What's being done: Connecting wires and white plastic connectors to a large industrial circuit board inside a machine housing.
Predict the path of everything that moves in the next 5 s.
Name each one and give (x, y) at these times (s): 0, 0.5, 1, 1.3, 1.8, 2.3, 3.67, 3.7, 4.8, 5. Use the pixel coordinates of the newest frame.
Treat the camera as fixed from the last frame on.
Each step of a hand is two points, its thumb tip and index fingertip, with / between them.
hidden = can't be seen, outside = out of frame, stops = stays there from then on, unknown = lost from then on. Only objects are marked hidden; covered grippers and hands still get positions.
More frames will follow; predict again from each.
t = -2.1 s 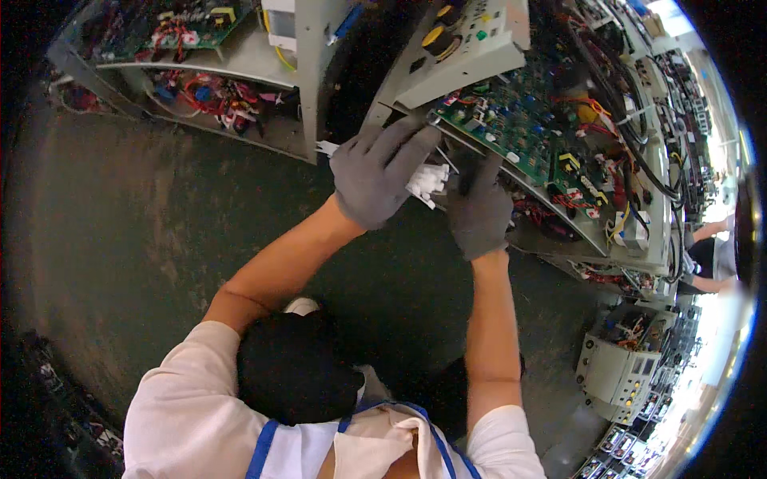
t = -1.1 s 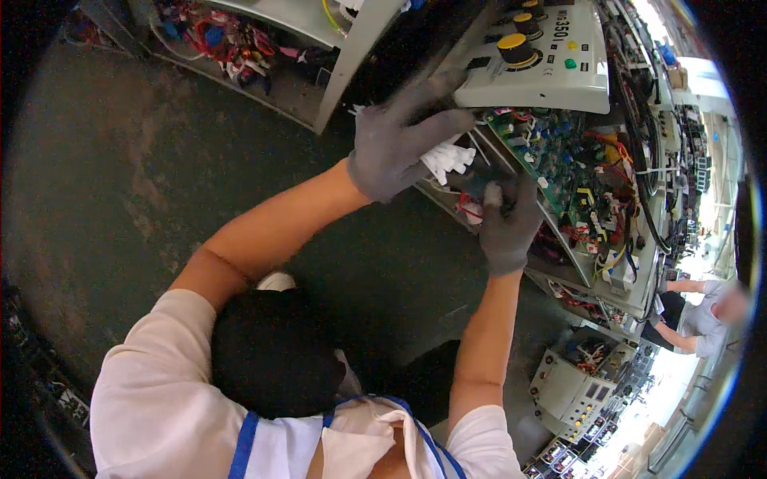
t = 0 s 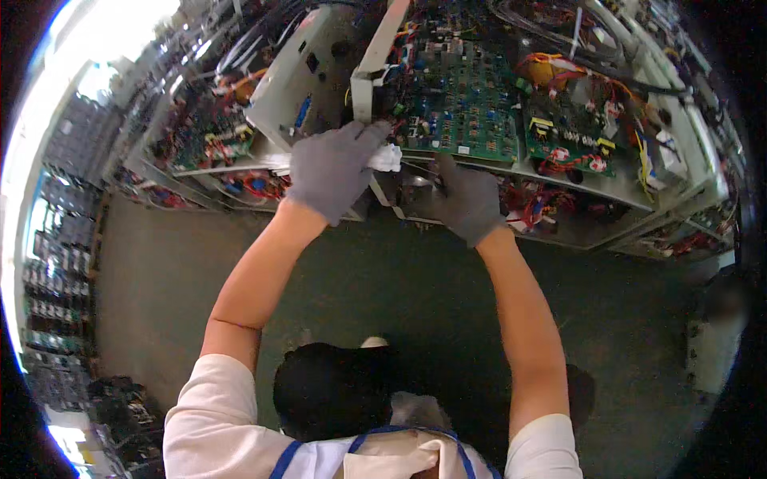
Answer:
bundle of white cable ties: (379, 158) (367, 139) (348, 132) (339, 145) (359, 158) (365, 177) (382, 186) (383, 184) (392, 177) (395, 179)
black-handled cutting pliers: (436, 184) (417, 189) (429, 189) (437, 190) (369, 234) (365, 233) (429, 199) (439, 202) hidden hidden
single white cable tie: (415, 166) (393, 172) (383, 166) (383, 171) (381, 165) (385, 166) (400, 170) (404, 170) (418, 181) (424, 176)
left hand: (361, 159)/(374, 126) (368, 144)/(360, 134) (354, 143)/(352, 120) (345, 149)/(350, 124) (367, 159)/(369, 133) (362, 174)/(370, 142) (375, 177)/(378, 142) (375, 176)/(376, 141) (387, 166)/(380, 141) (387, 163)/(382, 142)
right hand: (435, 179)/(435, 156) (426, 189)/(425, 148) (424, 180)/(428, 145) (426, 176)/(433, 165) (380, 170)/(377, 173) (391, 174)/(387, 178) (422, 177)/(430, 169) (429, 179)/(437, 170) (537, 98)/(514, 85) (532, 103)/(513, 90)

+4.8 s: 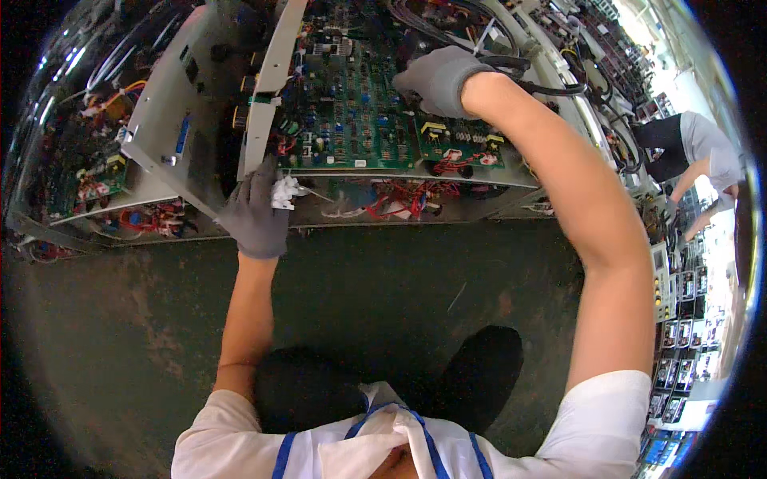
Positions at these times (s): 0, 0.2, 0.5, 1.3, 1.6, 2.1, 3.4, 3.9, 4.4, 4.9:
bundle of white cable ties: (284, 192) (288, 193) (284, 193) (289, 205) (290, 215) (257, 210) (249, 157) (260, 151) (231, 129) (221, 125)
black-handled cutting pliers: hidden hidden hidden hidden hidden hidden hidden hidden (278, 273) (260, 266)
single white cable tie: (314, 193) (319, 187) (316, 187) (323, 203) (325, 204) (310, 207) (310, 207) (310, 207) (290, 196) (279, 191)
left hand: (277, 179)/(270, 154) (277, 177)/(272, 155) (273, 177)/(269, 155) (282, 187)/(274, 164) (283, 203)/(269, 175) (273, 192)/(244, 171) (237, 161)/(224, 147) (265, 150)/(238, 146) (248, 145)/(215, 130) (245, 144)/(215, 127)
right hand: (432, 98)/(408, 85) (426, 104)/(406, 90) (428, 99)/(409, 93) (430, 103)/(419, 100) (430, 104)/(414, 101) (430, 106)/(415, 101) (413, 104)/(394, 86) (414, 105)/(401, 71) (286, 189)/(278, 196) (273, 182)/(268, 188)

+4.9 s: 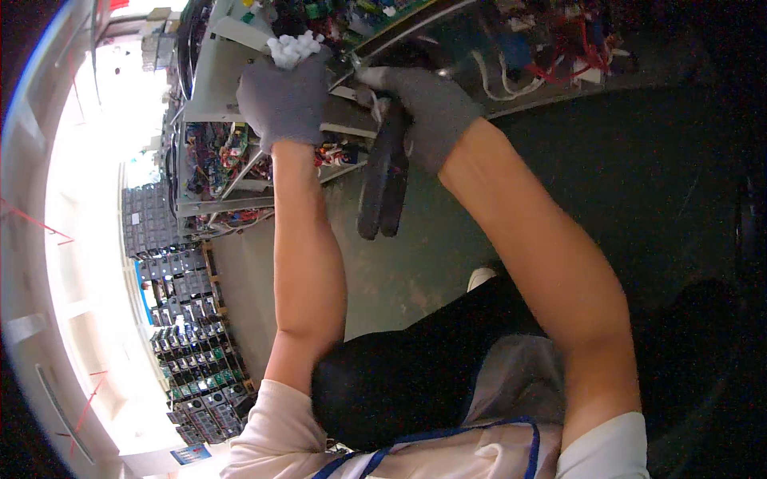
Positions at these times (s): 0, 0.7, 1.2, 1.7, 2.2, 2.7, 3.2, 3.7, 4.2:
bundle of white cable ties: (292, 50) (298, 52) (302, 54) (349, 97) (351, 83) (370, 114) (327, 121) (352, 117) (372, 124)
black-handled cutting pliers: (386, 168) (393, 173) (404, 175) (447, 170) (451, 173) (456, 186) (476, 226) (474, 139) (444, 98)
single white cable tie: (348, 72) (363, 68) (357, 67) (347, 85) (343, 83) (367, 74) (361, 92) (361, 92) (351, 107)
right hand: (359, 68)/(362, 77) (379, 76)/(382, 89) (369, 93)/(362, 83) (392, 98)/(381, 76) (394, 92)/(391, 89) (407, 94)/(408, 94) (477, 142)/(472, 152) (446, 175)/(456, 145) (447, 130)/(449, 55)

